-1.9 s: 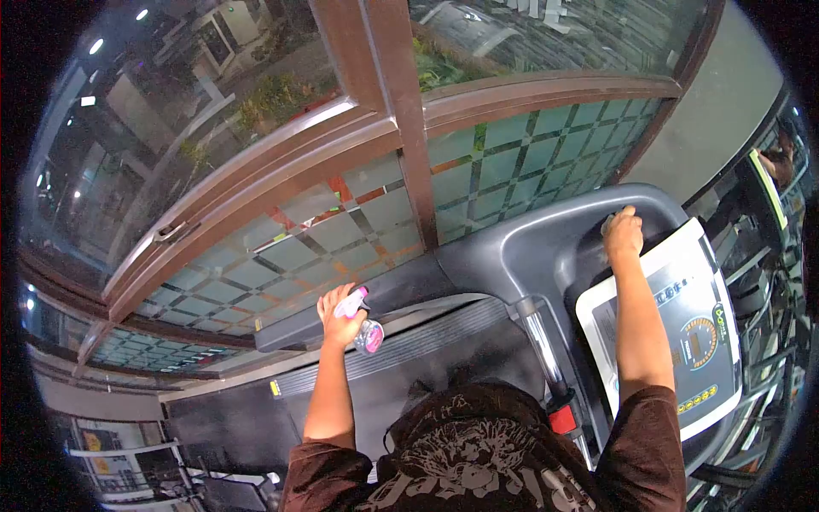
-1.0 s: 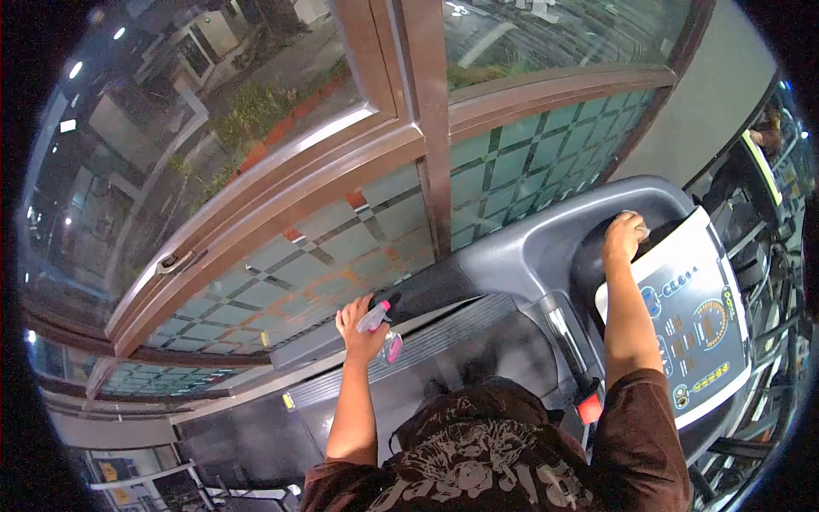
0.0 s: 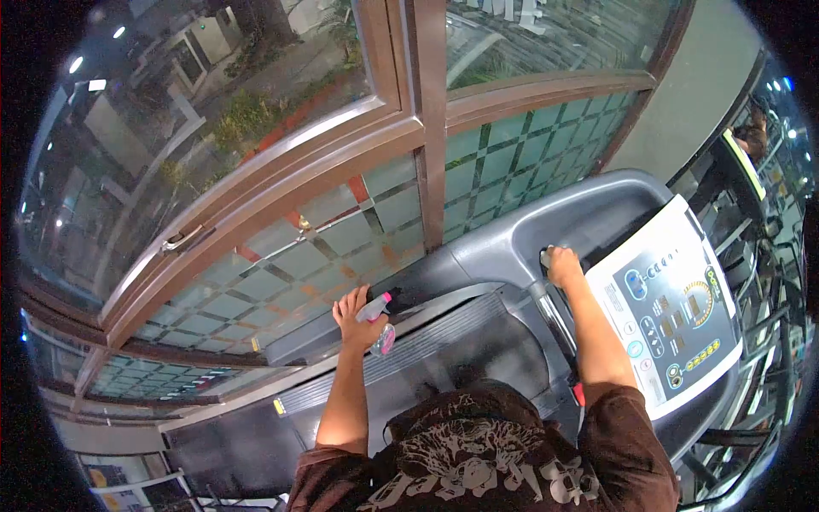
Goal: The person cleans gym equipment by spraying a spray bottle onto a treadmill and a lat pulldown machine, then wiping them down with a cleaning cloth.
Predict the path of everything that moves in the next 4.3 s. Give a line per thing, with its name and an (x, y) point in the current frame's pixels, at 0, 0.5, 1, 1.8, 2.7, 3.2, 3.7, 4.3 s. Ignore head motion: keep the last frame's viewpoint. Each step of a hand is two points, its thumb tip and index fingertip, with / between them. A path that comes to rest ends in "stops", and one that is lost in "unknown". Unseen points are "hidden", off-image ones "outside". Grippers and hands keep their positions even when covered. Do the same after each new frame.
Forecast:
clear spray bottle with pink nozzle: (381, 325) (383, 332) (433, 369) (457, 364) (454, 378) (451, 383) (455, 378) (447, 388)
gray-green cleaning cloth: (549, 256) (556, 242) (560, 239) (552, 239) (554, 248) (534, 257) (525, 259) (520, 266)
left hand: (383, 319)/(367, 286) (388, 340)/(382, 316) (432, 370)/(431, 348) (458, 367)/(456, 347) (454, 383)/(451, 361) (452, 385)/(450, 367) (454, 383)/(453, 361) (447, 390)/(443, 370)
right hand: (551, 263)/(552, 257) (550, 255)/(565, 237) (557, 256)/(565, 235) (545, 253)/(557, 229) (550, 262)/(561, 246) (541, 280)/(540, 252) (535, 287)/(524, 260) (528, 289)/(518, 271)

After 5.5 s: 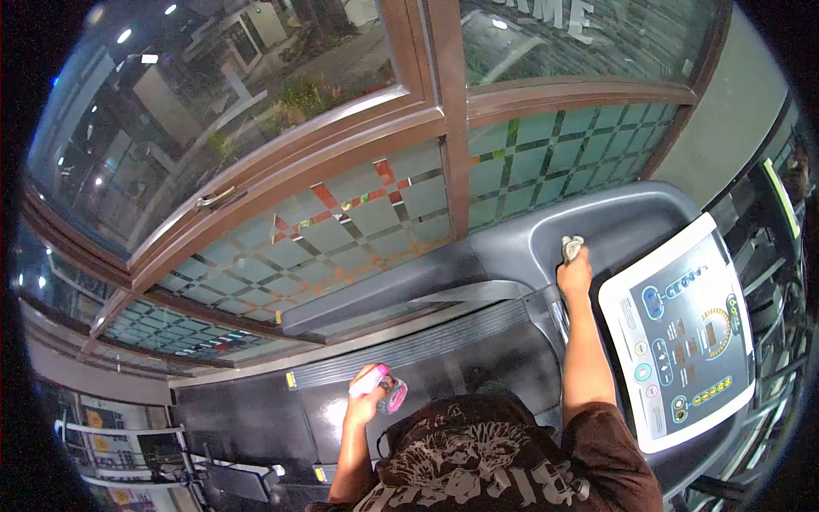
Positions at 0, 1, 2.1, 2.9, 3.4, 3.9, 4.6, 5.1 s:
clear spray bottle with pink nozzle: (384, 389) (384, 383) (392, 411) (400, 386) (404, 384) (419, 378) (426, 387) (394, 401)
gray-green cleaning cloth: (571, 248) (507, 235) (527, 270) (542, 223) (528, 259) (557, 240) (537, 240) (573, 346)
left hand: (383, 390)/(387, 371) (386, 386)/(385, 366) (390, 415)/(386, 392) (398, 391)/(396, 368) (403, 387)/(402, 365) (416, 382)/(415, 358) (424, 391)/(424, 368) (393, 405)/(394, 382)
right hand: (569, 266)/(577, 251) (519, 259)/(511, 232) (537, 289)/(527, 268) (555, 244)/(550, 216) (543, 278)/(537, 254) (555, 249)/(566, 233) (541, 262)/(536, 241) (582, 365)/(576, 343)

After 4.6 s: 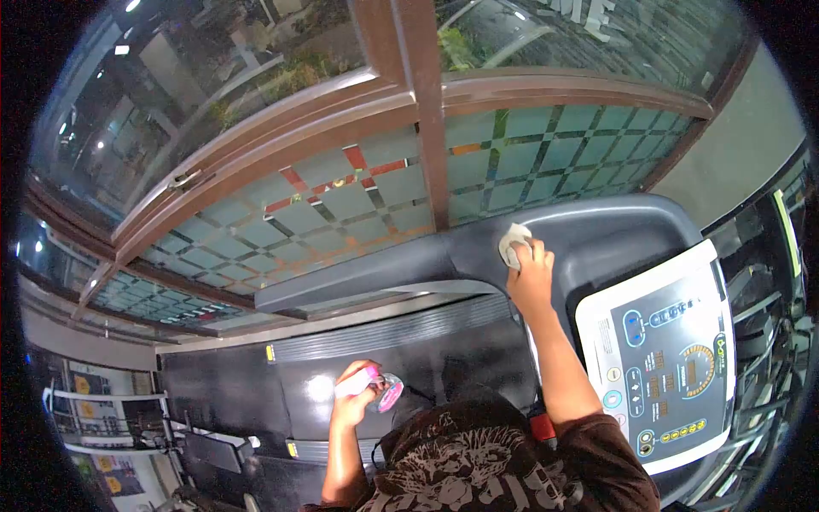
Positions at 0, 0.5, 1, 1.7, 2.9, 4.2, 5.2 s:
clear spray bottle with pink nozzle: (377, 387) (344, 396) (332, 411) (345, 421) (368, 423) (354, 425) (327, 420)
gray-green cleaning cloth: (514, 244) (540, 363) (520, 343) (515, 322) (532, 312) (551, 281) (559, 263)
left hand: (375, 391)/(377, 367) (343, 400)/(345, 377) (337, 418)/(338, 395) (348, 425)/(347, 403) (368, 426)/(365, 404) (352, 429)/(352, 405) (324, 423)/(323, 399)
right hand: (517, 269)/(513, 245) (546, 385)/(543, 360) (532, 365)/(520, 347) (529, 349)/(517, 328) (536, 315)/(544, 295) (548, 284)/(563, 266) (553, 274)/(560, 265)

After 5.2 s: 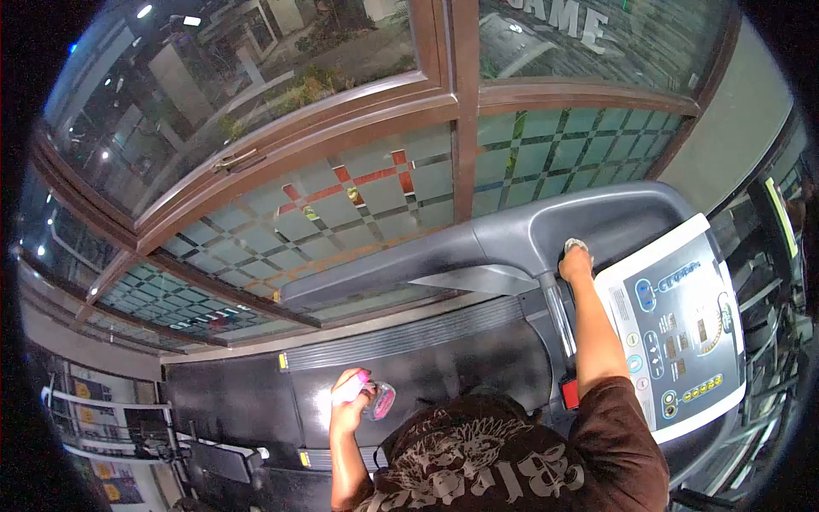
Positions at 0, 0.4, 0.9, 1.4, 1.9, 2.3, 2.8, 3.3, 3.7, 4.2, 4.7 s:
clear spray bottle with pink nozzle: (371, 396) (361, 387) (343, 385) (303, 410) (279, 450) (260, 474) (220, 461) (198, 465) (164, 465) (154, 451) (132, 433)
gray-green cleaning cloth: (573, 247) (564, 265) (553, 320) (443, 380) (317, 413) (265, 422) (208, 405) (174, 408) (155, 409) (143, 406) (126, 384)
left hand: (368, 399)/(367, 374) (361, 389)/(360, 368) (345, 392)/(345, 368) (305, 411)/(300, 392) (284, 447)/(275, 433) (261, 471)/(254, 465) (220, 456)/(217, 455) (197, 460)/(195, 460) (163, 460)/(162, 460) (154, 447)/(151, 443) (131, 427)/(130, 427)
right hand: (568, 257)/(574, 249) (564, 272)/(569, 268) (557, 332)/(550, 322) (440, 381)/(433, 371) (317, 409)/(304, 402) (266, 423)/(254, 414) (208, 404)/(202, 399) (173, 407)/(170, 403) (147, 402)/(152, 407) (141, 406)/(141, 403) (125, 387)/(125, 385)

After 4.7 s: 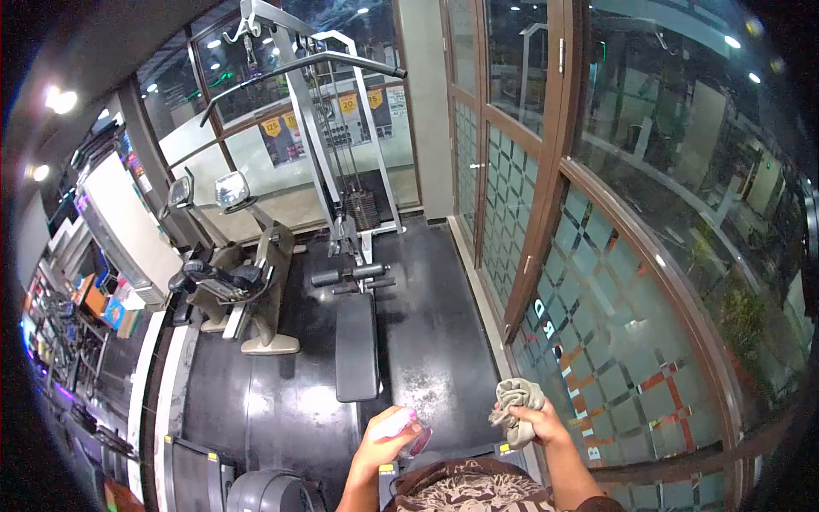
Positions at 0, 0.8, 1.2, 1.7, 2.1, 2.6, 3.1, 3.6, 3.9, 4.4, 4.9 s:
clear spray bottle with pink nozzle: (406, 433) (333, 327) (316, 271) (326, 193) (327, 158) (314, 160) (303, 172) (306, 168) (309, 154) (325, 120) (324, 119)
gray-green cleaning cloth: (517, 408) (529, 281) (443, 210) (391, 118) (384, 103) (363, 73) (342, 79) (362, 89) (346, 109) (342, 113) (328, 103)
black lat pulldown bar: (271, 73) (271, 73) (271, 73) (271, 73) (265, 88) (260, 78) (256, 75) stops
left hand: (419, 430)/(416, 421) (337, 318)/(336, 309) (320, 262)/(320, 258) (329, 179)/(328, 179) (331, 145)/(329, 142) (319, 151)/(315, 145) (304, 166)/(302, 163) (306, 163)/(305, 160) (303, 145)/(307, 142) (312, 100)/(317, 98) (309, 99)/(318, 93)
right hand: (510, 410)/(507, 391) (524, 285)/(535, 259) (440, 214)/(444, 195) (394, 123)/(390, 113) (386, 107)/(381, 99) (370, 77)/(366, 65) (334, 79)/(342, 66) (358, 91)/(362, 79) (346, 116)/(352, 100) (345, 121)/(344, 108) (332, 99)/(321, 92)

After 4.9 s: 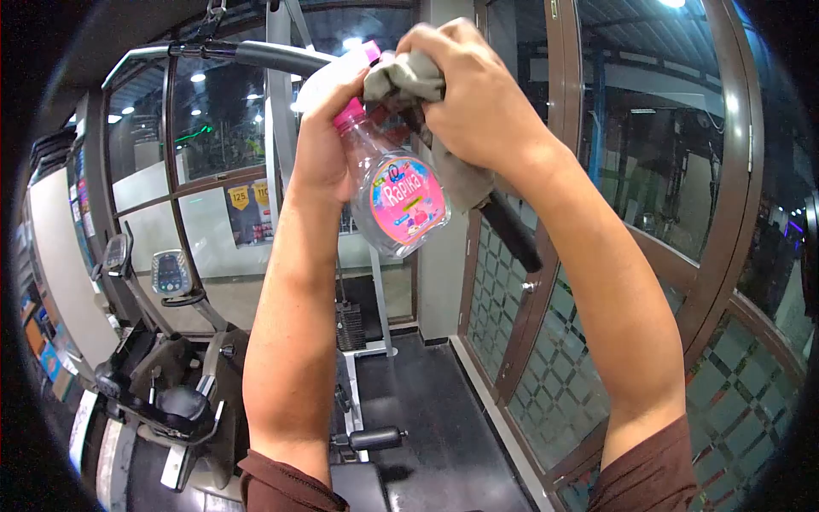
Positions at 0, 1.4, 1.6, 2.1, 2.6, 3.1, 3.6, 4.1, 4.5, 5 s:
clear spray bottle with pink nozzle: (381, 166) (365, 224) (357, 224) (372, 216) (342, 307) (314, 435) (331, 431) (406, 352) (436, 310) (409, 262)
gray-green cleaning cloth: (420, 102) (464, 223) (405, 122) (499, 321) (593, 219) (650, 161) (654, 216) (566, 257) (550, 257) (502, 227)
black lat pulldown bar: (210, 50) (208, 50) (204, 51) (217, 49) (213, 45) (197, 59) (185, 91) hidden hidden hidden
left hand: (350, 68)/(386, 61) (309, 142)/(334, 131) (291, 138)/(308, 124) (308, 131)/(336, 111) (308, 262)/(333, 248) (303, 434)/(311, 420) (323, 430)/(324, 419) (405, 351)/(401, 342) (435, 305)/(430, 304) (407, 258)/(404, 257)
right hand: (437, 93)/(409, 53) (456, 226)/(461, 190) (414, 116)/(408, 74) (510, 334)/(506, 316) (579, 236)/(611, 200) (638, 168)/(666, 140) (670, 225)/(686, 207) (571, 255)/(595, 244) (550, 256)/(562, 248) (500, 227)/(508, 219)

